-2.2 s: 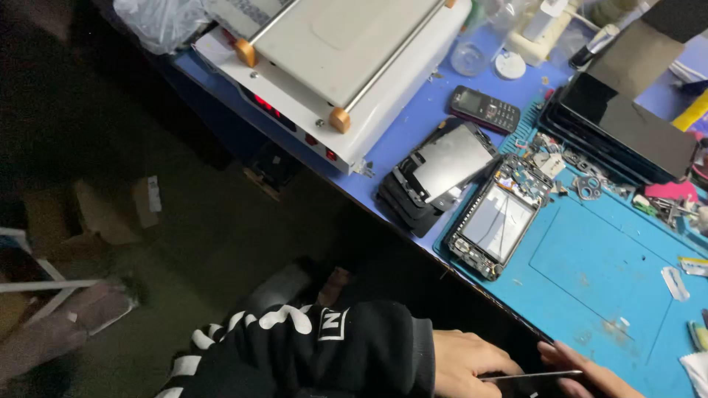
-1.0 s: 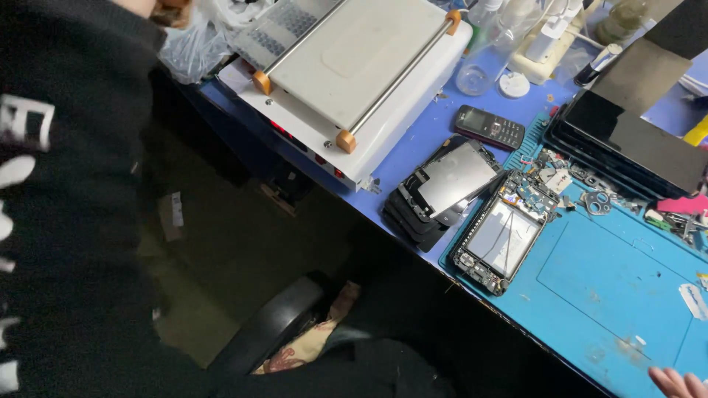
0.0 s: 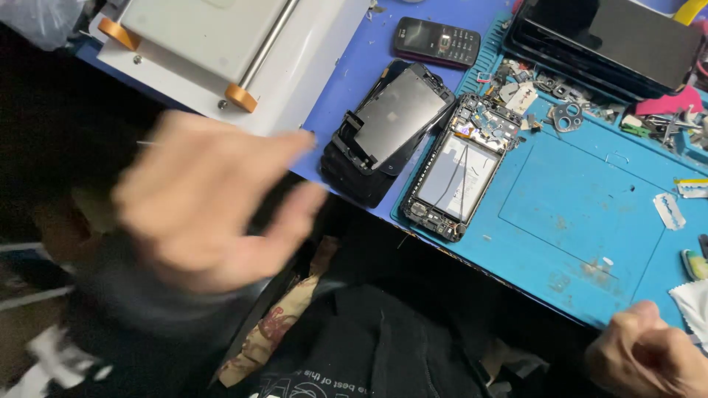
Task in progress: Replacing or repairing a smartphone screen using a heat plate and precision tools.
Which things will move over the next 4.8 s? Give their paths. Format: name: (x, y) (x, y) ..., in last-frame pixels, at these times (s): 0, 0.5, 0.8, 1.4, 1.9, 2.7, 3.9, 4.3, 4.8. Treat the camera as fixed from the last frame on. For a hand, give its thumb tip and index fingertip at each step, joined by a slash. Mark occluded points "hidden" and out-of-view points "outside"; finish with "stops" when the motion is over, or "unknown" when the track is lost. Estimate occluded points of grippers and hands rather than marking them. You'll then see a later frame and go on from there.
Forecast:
cracked phone screen with metal backplate: (395, 117) (399, 102) (388, 98) (409, 99) (535, 119) (531, 156) (633, 243) (643, 250) (628, 250)
left hand: (355, 188)/(341, 114) (412, 140)/(386, 90) (405, 137)/(370, 107) (429, 139)/(410, 78) (511, 110)/(557, 131) (492, 127)/(554, 149) (585, 302)/(563, 200) (581, 312)/(586, 227) (589, 325)/(599, 274)
right hand: (659, 299)/(670, 320) (579, 290)/(588, 335) (563, 279)/(577, 321) (562, 287)/(582, 330) (570, 281)/(579, 318) (575, 282)/(586, 291) (653, 255)/(659, 235) outside (629, 295)/(651, 278)

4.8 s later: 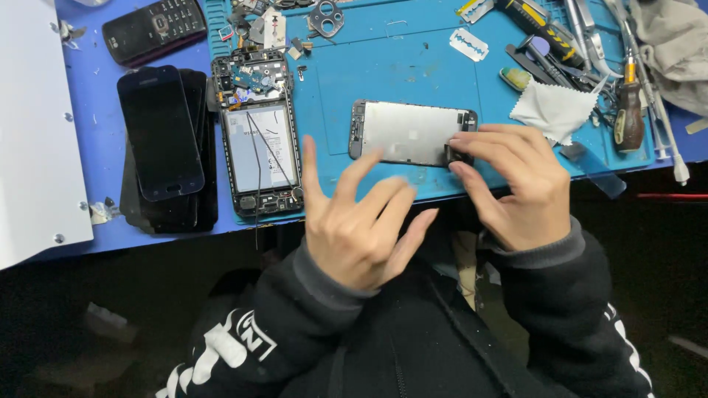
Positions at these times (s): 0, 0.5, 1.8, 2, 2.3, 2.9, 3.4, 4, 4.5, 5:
cracked phone screen with metal backplate: (413, 134) (421, 131) (456, 159) (406, 160) (393, 179) (367, 159) stops
roll of masking tape: hidden hidden hidden hidden hidden outside outside (456, 247) (411, 242) (423, 247)
left hand: (430, 221)/(405, 173) (410, 163)/(404, 110) (428, 167)/(425, 115) (385, 149)/(369, 99) (383, 158)/(373, 128) (298, 224)/(285, 201) (361, 246)/(370, 232) (428, 353)/(370, 224) (386, 307)/(378, 279) (390, 314)/(384, 286)
right hand: (458, 165)/(458, 140) (490, 146)/(488, 130) (506, 152)/(511, 94) (554, 182)/(546, 154) outside outside outside (458, 307)/(464, 296) (413, 288)/(428, 250) (407, 288)/(421, 249)

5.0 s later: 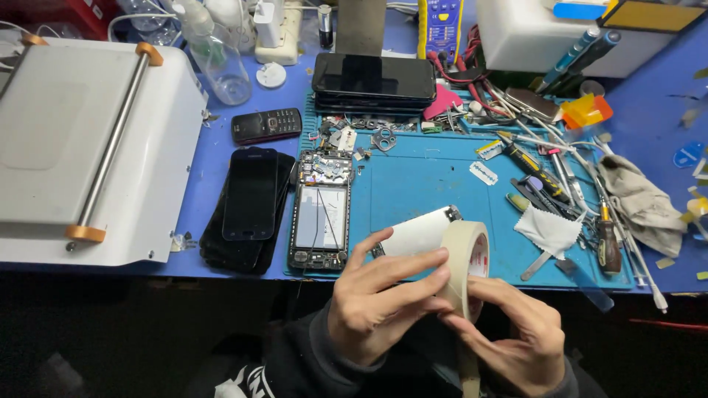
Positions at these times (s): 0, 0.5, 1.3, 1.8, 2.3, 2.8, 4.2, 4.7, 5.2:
left hand: (442, 311)/(443, 277) (437, 310)/(431, 268) (433, 307)/(436, 266) (415, 288)/(416, 267) (421, 284)/(423, 270) (419, 291)/(435, 265) (445, 279)/(439, 254) (451, 284)/(449, 257) (443, 293)/(442, 277)
right hand: (449, 316)/(463, 279) (445, 315)/(460, 280) (442, 309)/(463, 275) (439, 302)/(459, 275) (447, 293)/(466, 266) (449, 297)/(468, 267) (467, 301)/(480, 271) (462, 307)/(477, 273) (461, 307)/(476, 274)

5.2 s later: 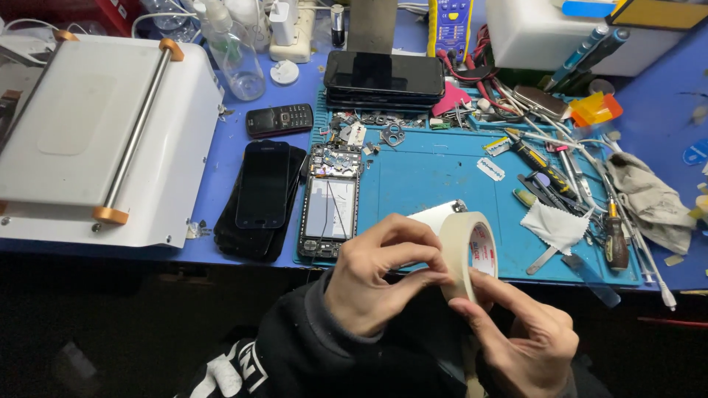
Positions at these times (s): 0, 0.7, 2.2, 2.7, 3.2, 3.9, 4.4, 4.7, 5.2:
roll of masking tape: (469, 261) (472, 264) (468, 272) (488, 283) (505, 272) (495, 283) (506, 288) (578, 357) outside
strip of masking tape: hidden hidden hidden hidden hidden hidden hidden (391, 295) (367, 307)
left hand: (443, 282)/(443, 267) (427, 281)/(441, 258) (440, 277)/(435, 268) (428, 276)/(436, 252) (417, 268)/(408, 257) (460, 315)/(440, 244) (440, 304)/(438, 293) (386, 284)/(376, 280) (361, 300)/(347, 285)
right hand: (463, 300)/(478, 269) (460, 301)/(479, 269) (460, 306)/(482, 275) (461, 307)/(504, 268) (471, 290)/(474, 264) (459, 301)/(465, 279) (466, 318)/(460, 298) outside/(573, 379) outside

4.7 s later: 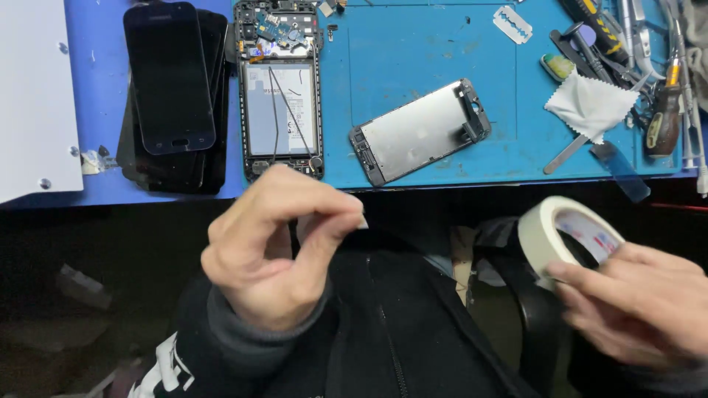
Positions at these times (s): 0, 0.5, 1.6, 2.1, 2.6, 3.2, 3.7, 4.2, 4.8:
roll of masking tape: (572, 241) outside hidden hidden hidden hidden hidden hidden hidden
strip of masking tape: (362, 222) (323, 220) hidden (415, 245) (520, 179) (413, 159) (398, 154) (407, 153) (400, 145)
left hand: (353, 205)/(337, 203) (320, 214)/(297, 197) (427, 275)/(439, 256) (380, 250)/(355, 226) (351, 217)/(361, 197) (351, 213)/(352, 201) (400, 231)/(380, 185) (399, 221)/(386, 178) (406, 212)/(375, 170)
right hand: (574, 286)/(564, 265) outside (453, 266)/(461, 220) (472, 244)/(470, 202) (548, 177)/(552, 165) (423, 149)/(443, 119) (412, 153)/(423, 120) (457, 227)/(489, 164) (402, 237)/(479, 126)

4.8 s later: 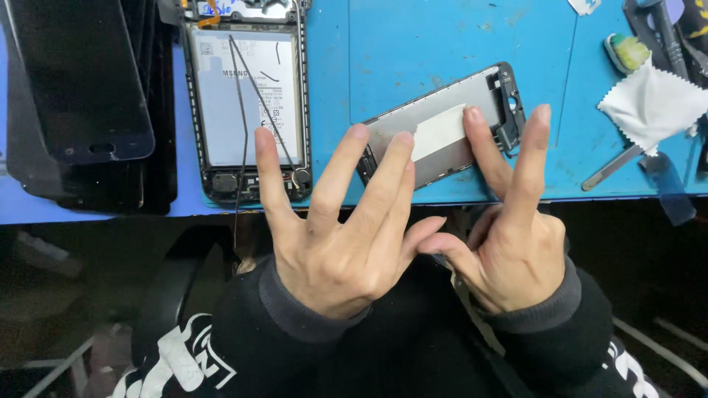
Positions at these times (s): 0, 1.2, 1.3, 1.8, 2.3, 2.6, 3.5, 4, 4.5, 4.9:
cracked phone screen with metal backplate: (439, 130) (439, 130) (439, 130) (439, 130) (439, 130) (435, 147) (495, 136) (483, 137) (477, 135) (467, 138)
strip of masking tape: (438, 132) (438, 139) (446, 129) (438, 146) (436, 151) (436, 154) (490, 133) (492, 139) (477, 135) (475, 137)
left hand: (430, 217)/(400, 161) (421, 235)/(407, 165) (437, 233)/(426, 155) (408, 232)/(410, 164) (405, 218)/(379, 133) (403, 219)/(393, 112) (463, 233)/(382, 98) (441, 184)/(402, 87) (432, 170)/(403, 99) (431, 174)/(399, 94)
right hand: (418, 243)/(552, 124) (404, 252)/(515, 128) (402, 249)/(516, 126) (417, 246)/(527, 137) (536, 192)/(549, 171) (553, 185)/(579, 160) (597, 185)/(626, 195) (587, 214)/(609, 191) (578, 229)/(583, 205) (576, 225)/(570, 215)

